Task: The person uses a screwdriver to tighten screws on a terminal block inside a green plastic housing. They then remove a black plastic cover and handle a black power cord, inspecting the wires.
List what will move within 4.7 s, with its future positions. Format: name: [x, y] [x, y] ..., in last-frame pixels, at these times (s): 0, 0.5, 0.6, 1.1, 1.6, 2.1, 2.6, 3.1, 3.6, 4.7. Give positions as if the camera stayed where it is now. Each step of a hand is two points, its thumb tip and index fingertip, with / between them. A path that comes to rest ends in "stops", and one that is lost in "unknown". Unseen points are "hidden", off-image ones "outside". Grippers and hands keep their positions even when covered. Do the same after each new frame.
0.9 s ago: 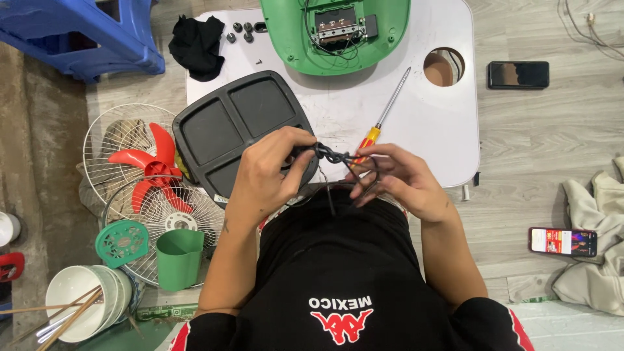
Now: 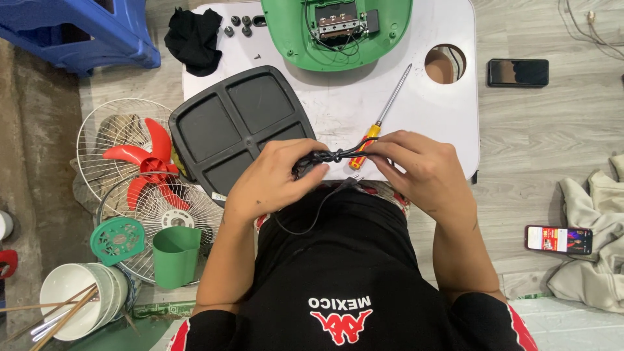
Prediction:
black power cord: [331, 156] [334, 163] [336, 165] [344, 152] [347, 149] [350, 123] [362, 163] [360, 164] [345, 152] [359, 162]
left hand: [316, 163]/[322, 158] [324, 169]/[330, 173] [328, 169]/[335, 174] [333, 154]/[344, 154] [340, 160]/[346, 146] [334, 138]/[342, 123] [345, 158]/[353, 157] [351, 158]/[357, 161] [334, 158]/[343, 162] [352, 166]/[354, 166]
right hand: [375, 150]/[368, 149] [367, 156]/[358, 160] [365, 155]/[358, 158] [368, 150]/[365, 150] [372, 160]/[371, 134] [382, 169]/[406, 97] [393, 160]/[402, 113] [407, 165]/[379, 162] [532, 114]/[518, 134] [384, 161]/[380, 155]

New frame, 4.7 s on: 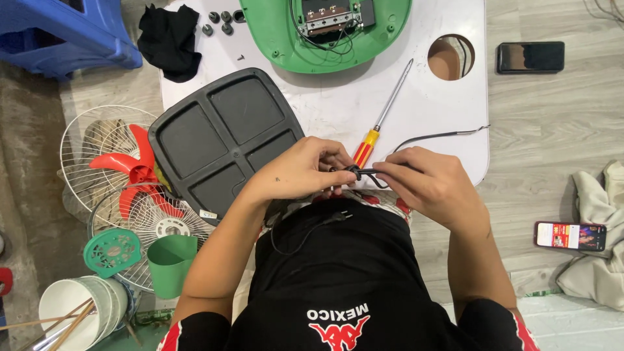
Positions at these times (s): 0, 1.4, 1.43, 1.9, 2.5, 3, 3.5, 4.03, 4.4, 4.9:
black power cord: [357, 173] [370, 163] [371, 163] [377, 175] [376, 177] [373, 189] [373, 195] [367, 194] [368, 184] [367, 172]
left hand: [348, 178]/[351, 174] [364, 169]/[369, 159] [365, 170]/[370, 160] [370, 181]/[356, 198] [370, 184]/[352, 206] [359, 199]/[349, 209] [361, 196]/[368, 193] [359, 199]/[366, 188] [362, 184]/[361, 177] [351, 162]/[353, 155]
right hand: [384, 172]/[379, 166] [383, 169]/[383, 169] [384, 170]/[384, 171] [390, 177]/[387, 184] [373, 186]/[385, 189] [378, 195]/[380, 171] [376, 207]/[380, 192] [374, 196]/[375, 195] [373, 190]/[381, 189] [366, 179]/[381, 177]

